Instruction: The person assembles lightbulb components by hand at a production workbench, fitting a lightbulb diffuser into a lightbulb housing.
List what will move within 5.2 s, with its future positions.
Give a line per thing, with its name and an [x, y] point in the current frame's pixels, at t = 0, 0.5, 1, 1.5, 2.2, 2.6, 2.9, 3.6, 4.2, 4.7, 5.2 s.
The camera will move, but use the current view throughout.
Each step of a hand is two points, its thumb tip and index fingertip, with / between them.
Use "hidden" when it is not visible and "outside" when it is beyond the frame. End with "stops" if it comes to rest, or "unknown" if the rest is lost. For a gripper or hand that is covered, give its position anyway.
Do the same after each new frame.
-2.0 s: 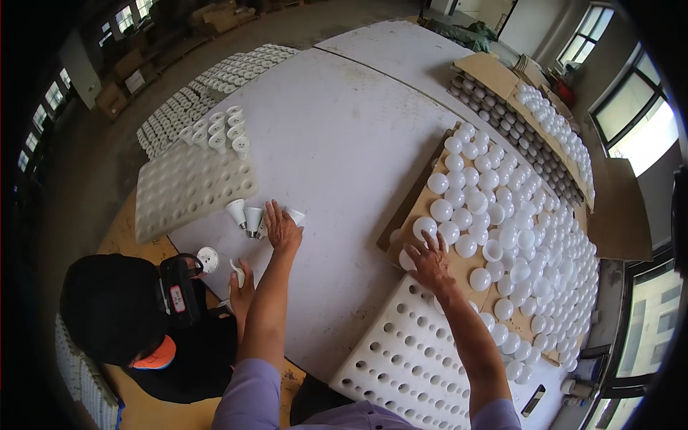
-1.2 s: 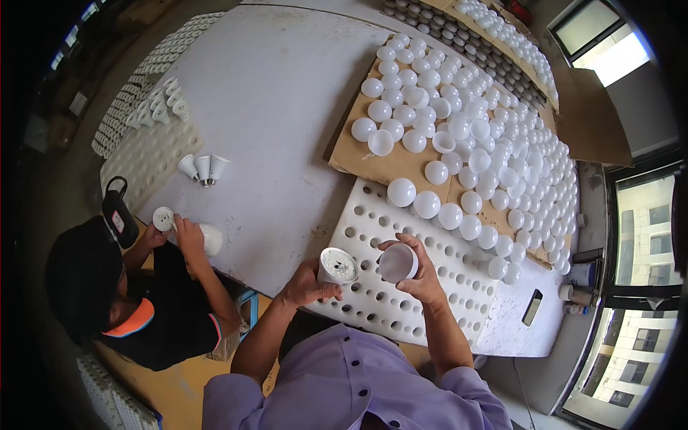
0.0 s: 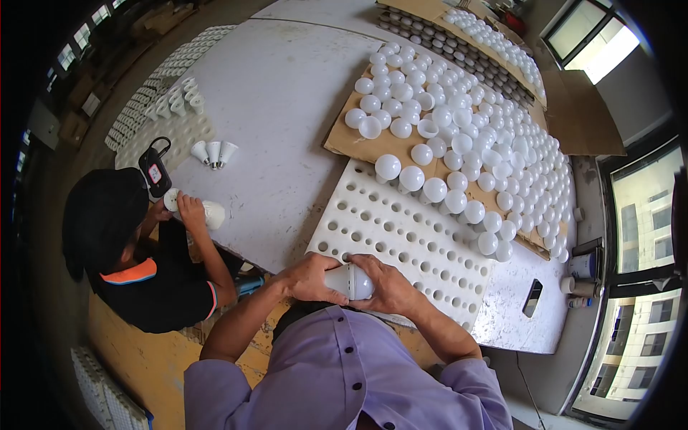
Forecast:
white bulb housing: [339, 279] [343, 285] [338, 239] hidden hidden hidden hidden hidden hidden hidden hidden
white dome diffuser: [362, 282] [365, 292] [361, 241] [363, 162] stops
white bulb housing: [227, 153] [227, 153] [227, 153] [227, 153] [230, 149] [267, 135] [316, 203] [356, 261] [347, 268] stops
white dome diffuser: [370, 127] [370, 127] [370, 127] [370, 127] [365, 121] [385, 152] [391, 243] [396, 269] [378, 271] stops
left hand: [343, 305]/[340, 278] [349, 307]/[346, 285] [350, 254]/[344, 245] [304, 211]/[296, 203] [231, 155]/[223, 151] [276, 142]/[264, 135] [319, 210]/[323, 198] [357, 289]/[364, 262] [346, 292]/[350, 266] stops
right hand: [352, 305]/[350, 258] [345, 300]/[351, 273] [343, 257]/[352, 219] [358, 172]/[357, 142] [358, 128]/[361, 112] [377, 158]/[389, 134] [379, 252]/[395, 226] [388, 287]/[396, 249] [360, 296]/[374, 250] stops

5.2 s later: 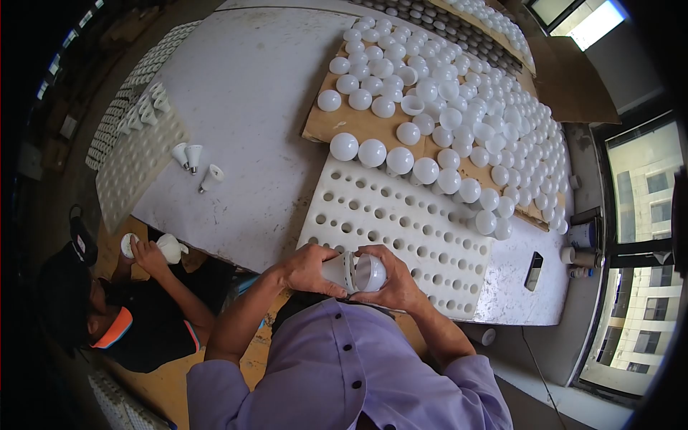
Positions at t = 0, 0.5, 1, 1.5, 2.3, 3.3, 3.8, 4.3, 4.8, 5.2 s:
white bulb housing: [339, 271] [341, 277] [355, 288] [391, 254] hidden hidden hidden hidden hidden hidden
white dome diffuser: [370, 273] [362, 279] [376, 291] [399, 262] hidden [467, 213] stops
white bulb housing: [130, 245] [130, 245] [130, 245] [130, 245] [130, 245] [243, 199] [341, 267] [340, 289] [340, 296] [344, 292]
white dome diffuser: hidden hidden hidden hidden hidden [422, 260] [394, 267] [374, 280] [365, 284] [364, 284]
left hand: [341, 297]/[340, 268] [340, 299]/[340, 274] [358, 304]/[354, 286] [369, 270]/[370, 267] [280, 214]/[274, 198] [246, 218]/[234, 202] [348, 283]/[352, 265] [342, 305]/[347, 276] [343, 309]/[345, 280] [361, 300]/[343, 276]
right hand: [353, 299]/[362, 252] [347, 302]/[354, 255] [355, 299]/[364, 273] [384, 275]/[401, 244] [482, 138]/[485, 127] [416, 271]/[434, 249] [382, 292]/[391, 246] [362, 308]/[365, 260] [354, 312]/[357, 262] [352, 300]/[353, 260]

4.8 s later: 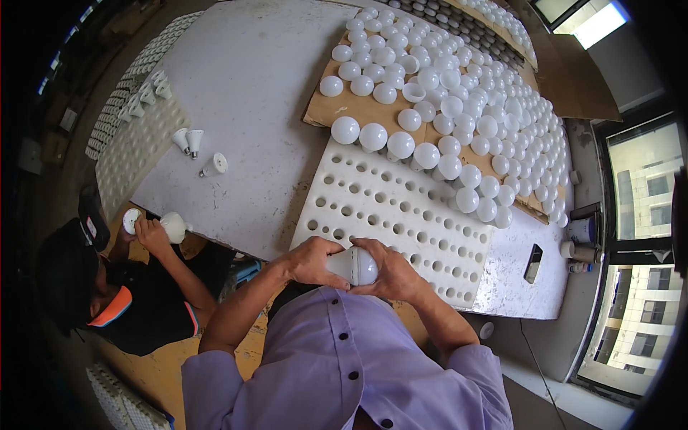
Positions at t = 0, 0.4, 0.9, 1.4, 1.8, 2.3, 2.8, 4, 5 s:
white bulb housing: [340, 264] [344, 259] [356, 257] [369, 255] [394, 233] hidden hidden hidden hidden
white dome diffuser: [364, 267] [363, 267] [369, 272] [373, 275] [379, 252] [448, 189] stops
white bulb housing: [132, 221] [132, 221] [132, 221] [132, 221] [132, 221] [132, 221] [132, 221] [341, 215] [338, 260]
white dome diffuser: hidden hidden hidden hidden hidden hidden [451, 103] [399, 247] [362, 268]
left hand: [343, 290]/[344, 262] [361, 281]/[342, 258] [364, 280]/[349, 262] [370, 279]/[357, 265] [365, 227]/[372, 250] [323, 216]/[326, 218] [241, 185]/[232, 167] [340, 252]/[346, 235] [343, 287]/[339, 262]
right hand: [353, 293]/[357, 242] [352, 281]/[353, 239] [355, 274]/[356, 251] [363, 275]/[367, 256] [369, 262]/[384, 230] [447, 183]/[457, 164] [442, 106]/[456, 86] [386, 266]/[402, 223] [354, 290]/[353, 240]

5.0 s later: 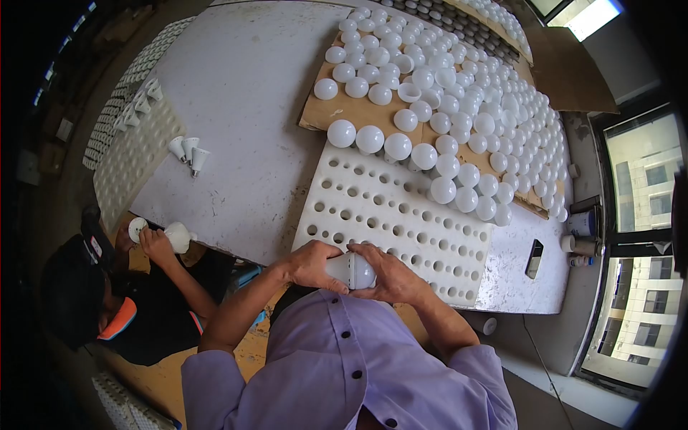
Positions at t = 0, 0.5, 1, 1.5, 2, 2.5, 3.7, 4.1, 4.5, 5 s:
white bulb housing: [339, 269] [346, 266] [354, 264] hidden hidden hidden hidden hidden hidden hidden
white dome diffuser: [362, 272] [363, 271] [366, 272] [418, 184] stops
white bulb housing: [138, 229] [138, 229] [138, 229] [138, 229] [138, 229] [223, 128] [338, 248] [340, 258] [348, 257] [354, 257]
white dome diffuser: hidden hidden hidden hidden [444, 142] [448, 176] [371, 250] [364, 258] [365, 263] [368, 275]
left hand: [344, 293]/[339, 268] [360, 285]/[351, 261] [363, 278]/[349, 264] [334, 239]/[329, 226] [226, 185]/[214, 171] [234, 158]/[224, 147] [344, 277]/[344, 249] [347, 282]/[344, 254] [359, 277]/[348, 255] [363, 278]/[349, 261]
right hand: [355, 295]/[353, 245] [351, 283]/[352, 247] [354, 278]/[359, 252] [411, 194]/[416, 169] [434, 144]/[449, 130] [445, 176]/[452, 158] [362, 278]/[360, 230] [357, 281]/[353, 234] [359, 277]/[355, 239] [353, 279]/[356, 250]

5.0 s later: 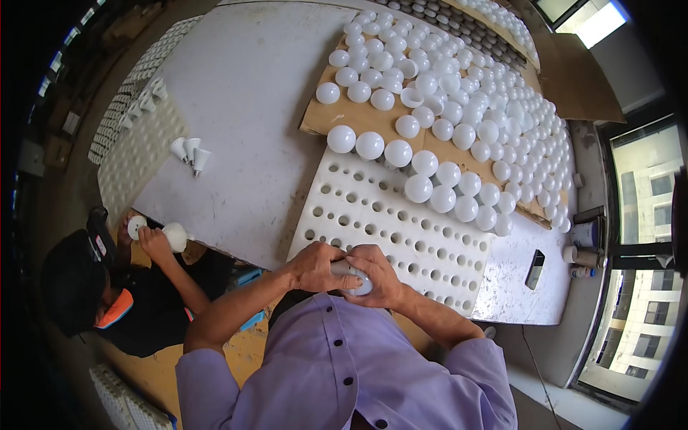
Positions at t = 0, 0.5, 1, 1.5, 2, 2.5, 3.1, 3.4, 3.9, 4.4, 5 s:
white bulb housing: [341, 269] [346, 266] [372, 160] hidden hidden hidden hidden hidden hidden hidden hidden
white dome diffuser: [361, 283] [364, 286] [395, 190] [390, 177] stops
white bulb housing: [136, 227] [136, 227] [136, 227] [136, 227] [220, 129] [300, 190] [324, 259] [325, 276] [325, 287] [309, 185] hidden
white dome diffuser: hidden hidden hidden [406, 125] [441, 150] [382, 219] [367, 257] [357, 270] [360, 283] [369, 201] [359, 171]
left hand: [355, 287]/[343, 268] [359, 283]/[344, 276] [325, 233]/[321, 221] [217, 188]/[207, 169] [235, 163]/[226, 149] [316, 235]/[327, 218] [338, 281]/[341, 260] [340, 291]/[337, 271] [342, 300]/[341, 277] [316, 239]/[311, 225] [212, 175]/[197, 169]
right hand: [345, 287]/[348, 259] [345, 289]/[350, 267] [383, 198]/[393, 170] [399, 131]/[407, 112] [441, 149]/[443, 134] [370, 238]/[378, 194] [355, 285]/[357, 234] [346, 292]/[347, 245] [338, 294]/[341, 267] [352, 214]/[360, 185] [378, 113]/[374, 92]

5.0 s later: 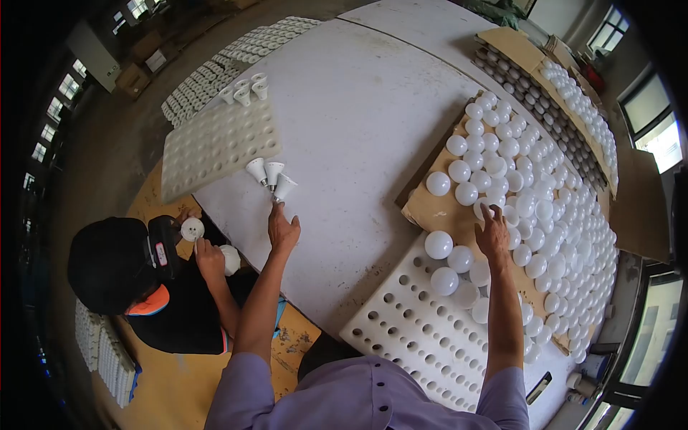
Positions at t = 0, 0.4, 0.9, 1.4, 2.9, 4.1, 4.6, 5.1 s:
white bulb housing: [284, 186] [302, 185] [358, 228] [418, 324] [400, 377] hidden hidden hidden
white dome diffuser: [484, 209] [484, 209] [488, 218] [472, 326] [417, 388] [423, 265] stops
white bulb housing: [191, 229] [191, 229] [191, 229] [191, 229] [191, 229] [191, 229] [305, 182] [379, 276]
white dome diffuser: hidden hidden hidden hidden hidden [467, 192] [495, 232] [476, 326]
left hand: [296, 217]/[282, 204] [303, 200]/[288, 179] [360, 243]/[351, 227] [419, 350]/[424, 327] [400, 398]/[401, 372] [301, 200]/[289, 189] [305, 193]/[296, 179] [382, 299]/[393, 274]
right hand: [479, 228]/[484, 205] [483, 226]/[495, 209] [482, 229]/[493, 208] [468, 349]/[474, 305] [399, 390]/[414, 381] [461, 206]/[477, 183] [509, 244]/[502, 220] [455, 350]/[483, 302]

